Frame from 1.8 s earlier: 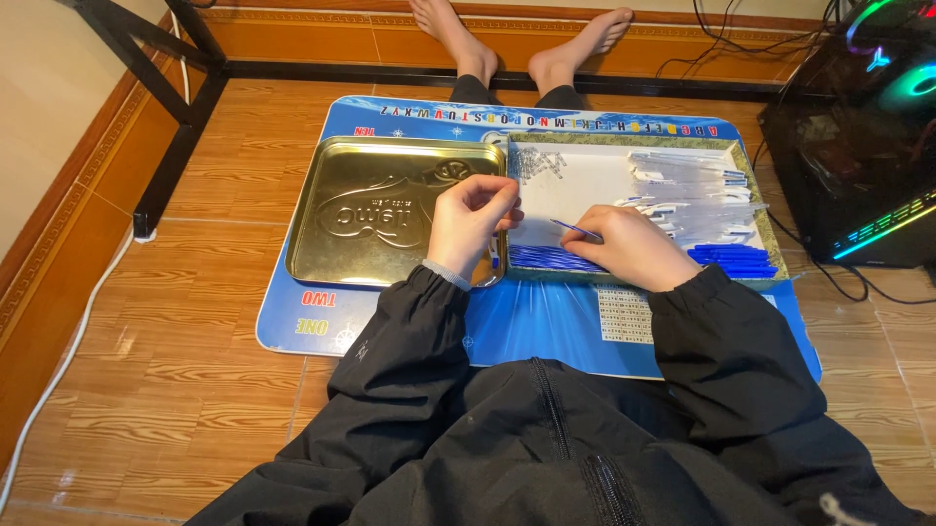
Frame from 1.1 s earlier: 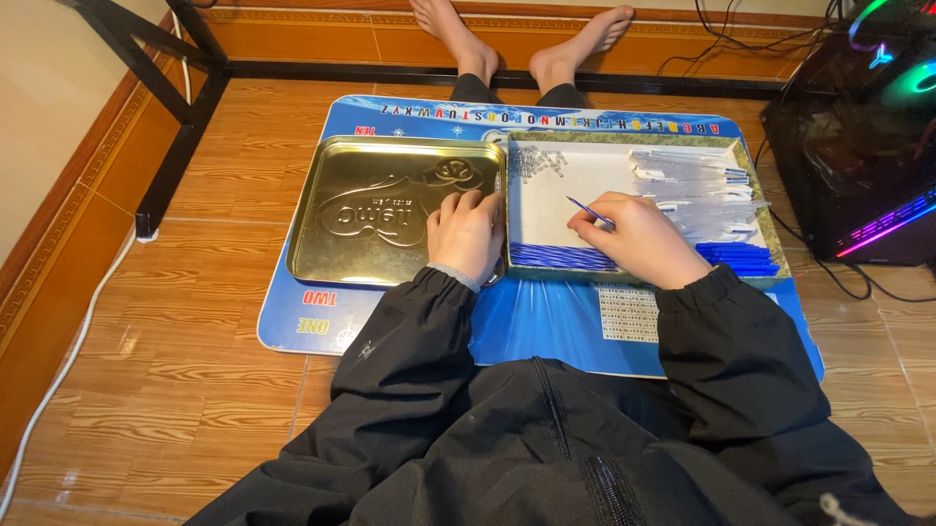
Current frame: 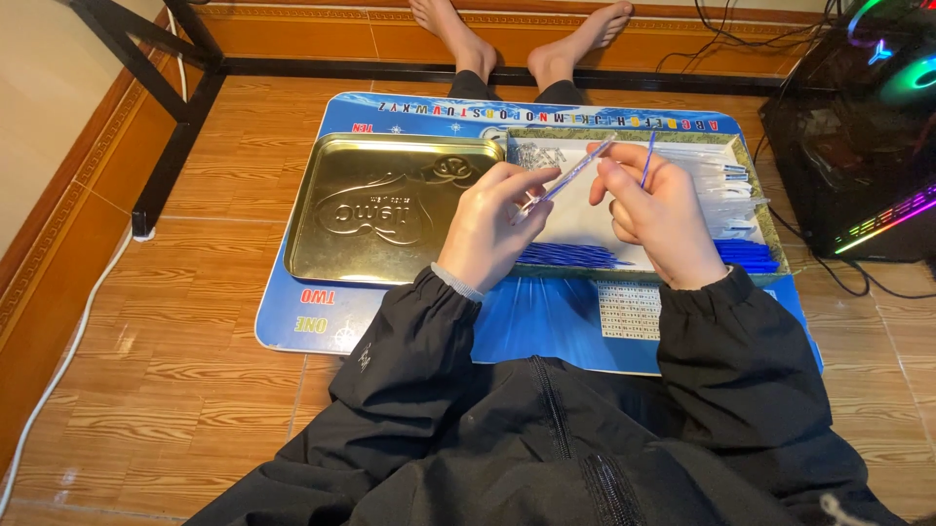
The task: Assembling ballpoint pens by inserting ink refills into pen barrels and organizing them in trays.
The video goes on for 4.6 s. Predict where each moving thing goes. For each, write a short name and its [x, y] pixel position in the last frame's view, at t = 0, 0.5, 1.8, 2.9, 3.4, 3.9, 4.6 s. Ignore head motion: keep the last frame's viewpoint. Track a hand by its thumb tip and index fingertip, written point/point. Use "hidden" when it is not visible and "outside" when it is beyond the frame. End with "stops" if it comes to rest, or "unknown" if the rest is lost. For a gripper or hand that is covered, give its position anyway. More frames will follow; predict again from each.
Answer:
blue ink refill: [646, 164] [728, 146] [651, 151] [749, 219] [765, 245] [766, 243] [678, 198]
clear pen barrel with white clip: [567, 175] [545, 191] [553, 178] [529, 180] [531, 182] [521, 202] [582, 196]
left hand: [549, 207]/[557, 173] [541, 188]/[529, 162] [565, 196]/[550, 182] [533, 180]/[540, 177] [534, 178]/[542, 176] [529, 176]/[542, 172] [546, 196]/[547, 183]
right hand: [606, 164]/[592, 153] [688, 151]/[659, 165] [634, 154]/[603, 174] [717, 235]/[714, 228] [743, 268]/[737, 264] [740, 264]/[742, 262] [618, 216]/[613, 182]

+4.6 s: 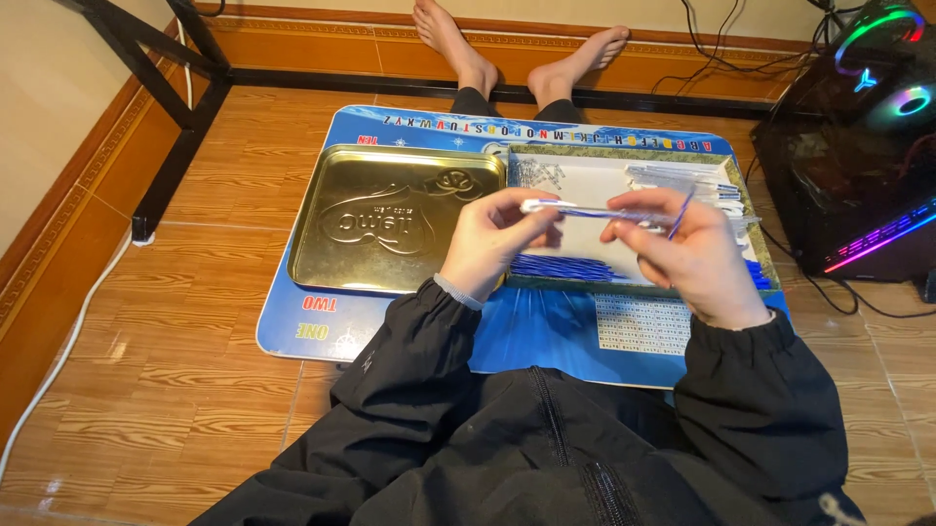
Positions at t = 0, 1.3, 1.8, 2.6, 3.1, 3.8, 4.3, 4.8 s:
blue ink refill: [682, 213] [743, 171] [722, 184] [689, 208] [696, 205] [617, 124] [535, 154] [536, 157]
clear pen barrel with white clip: [588, 210] [690, 178] [717, 157] hidden hidden hidden hidden hidden
blue ink refill with spring: [607, 215] [574, 200] [574, 201] [573, 201] [575, 204] [548, 185] stops
left hand: [552, 209]/[553, 197] [550, 224]/[558, 222] [550, 224]/[558, 223] [549, 224]/[558, 224] [551, 226]/[557, 224] [539, 206]/[543, 208] stops
right hand: [623, 230]/[617, 197] [724, 186]/[709, 176] [709, 187]/[736, 145] [680, 216]/[684, 205] [687, 207]/[692, 198] [580, 149]/[574, 150] [515, 170]/[516, 180] [519, 179]/[516, 184]

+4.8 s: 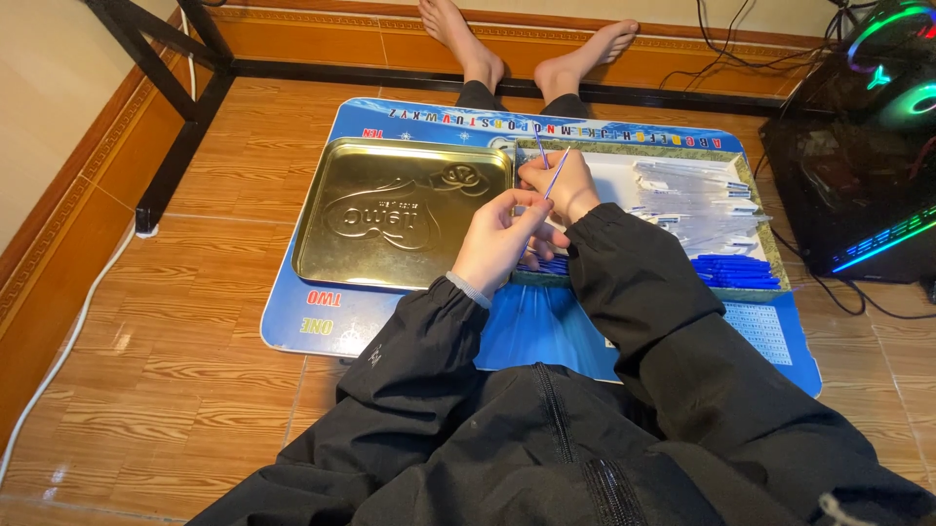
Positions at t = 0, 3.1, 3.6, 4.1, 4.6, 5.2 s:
blue ink refill: [541, 150] hidden [755, 158] [758, 170] [604, 236] [583, 261]
left hand: [543, 201]/[546, 203] [504, 237]/[495, 219] [439, 200]/[425, 168] [434, 214]/[413, 179] [502, 233]/[506, 195] [504, 233]/[506, 199]
right hand: [523, 173]/[520, 178] [908, 38]/[881, 10] [723, 182]/[706, 159] [727, 186]/[709, 166] [611, 249]/[595, 231] [590, 266]/[579, 258]

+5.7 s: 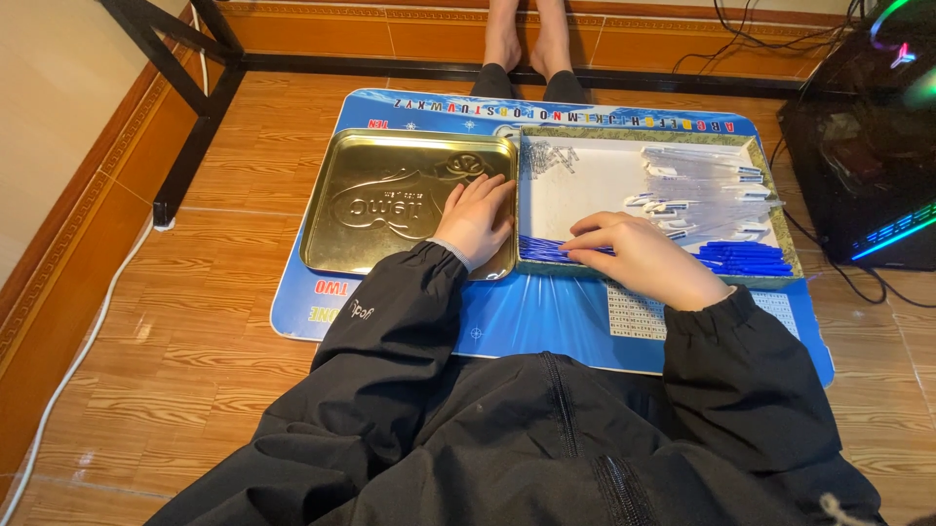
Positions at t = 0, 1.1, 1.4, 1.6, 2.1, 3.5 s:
right hand: [577, 254]/[567, 252] [557, 254]/[547, 253] [548, 254]/[539, 253] [545, 251]/[535, 249] [549, 260]/[545, 257] [562, 258]/[562, 250]

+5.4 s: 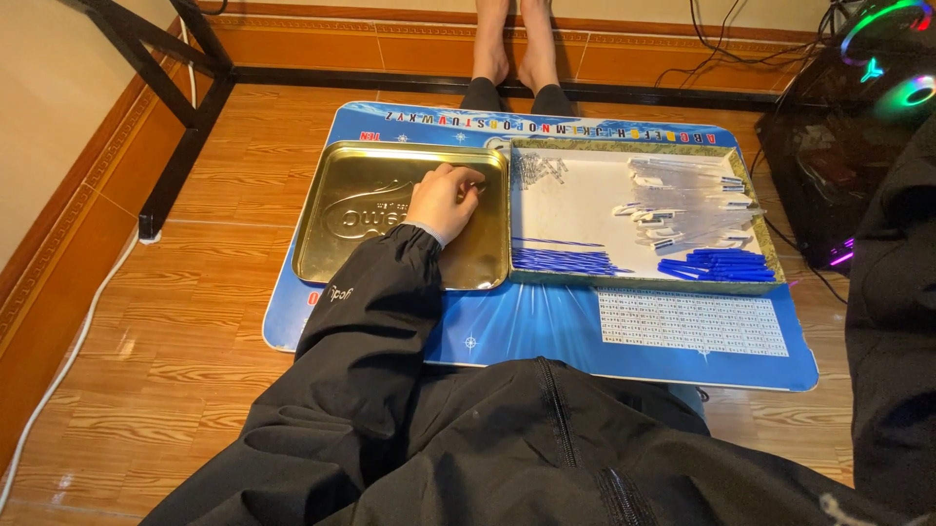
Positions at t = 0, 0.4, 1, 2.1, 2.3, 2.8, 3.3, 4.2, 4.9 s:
clear pen barrel with white clip: hidden hidden hidden hidden hidden [721, 187] [542, 164] [523, 180] [521, 180]
left hand: [473, 193]/[480, 181] [475, 193]/[482, 183] [480, 196]/[488, 184] [475, 200]/[482, 192] [475, 199]/[484, 194] [471, 191]/[482, 174] [529, 180]/[534, 164] [524, 181]/[519, 182] [521, 187]/[520, 179]

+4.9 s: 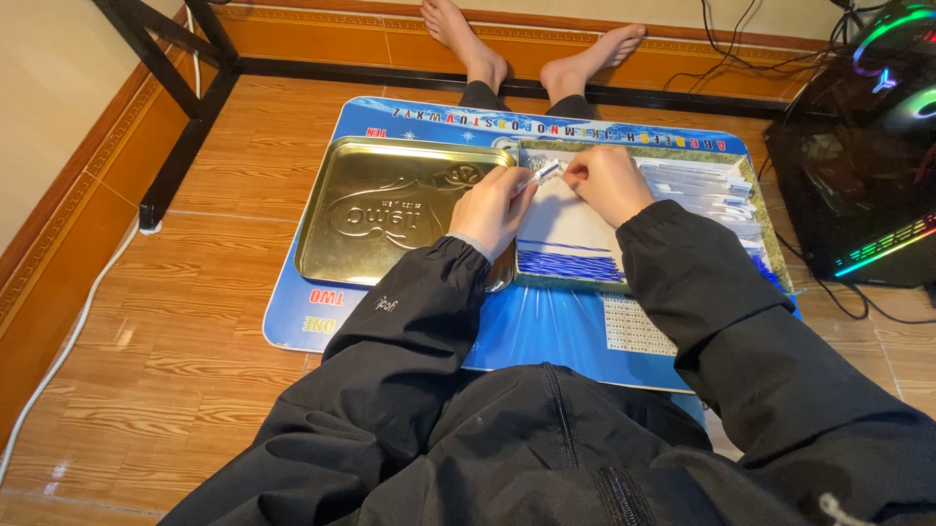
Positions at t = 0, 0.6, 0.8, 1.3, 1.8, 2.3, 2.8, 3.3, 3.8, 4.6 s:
clear pen barrel with white clip: [532, 181] [531, 181] [531, 182] [527, 181] [528, 184] [530, 184] [515, 187] [507, 182] [511, 188] [511, 190]
left hand: [532, 189]/[531, 180] [530, 188]/[531, 181] [530, 189]/[531, 182] [528, 190]/[529, 180] [529, 195]/[528, 182] [530, 198]/[531, 184] [514, 179]/[531, 136] [533, 175]/[523, 168] [538, 180]/[538, 174] [539, 187]/[539, 176]
right hand: [571, 179]/[570, 177] [577, 171]/[572, 174] [571, 175]/[569, 170] [589, 177]/[586, 171] [580, 176]/[577, 179] [576, 180]/[566, 179] [574, 178]/[574, 180] [559, 178]/[560, 171] [555, 187]/[551, 175] [553, 184]/[548, 174]

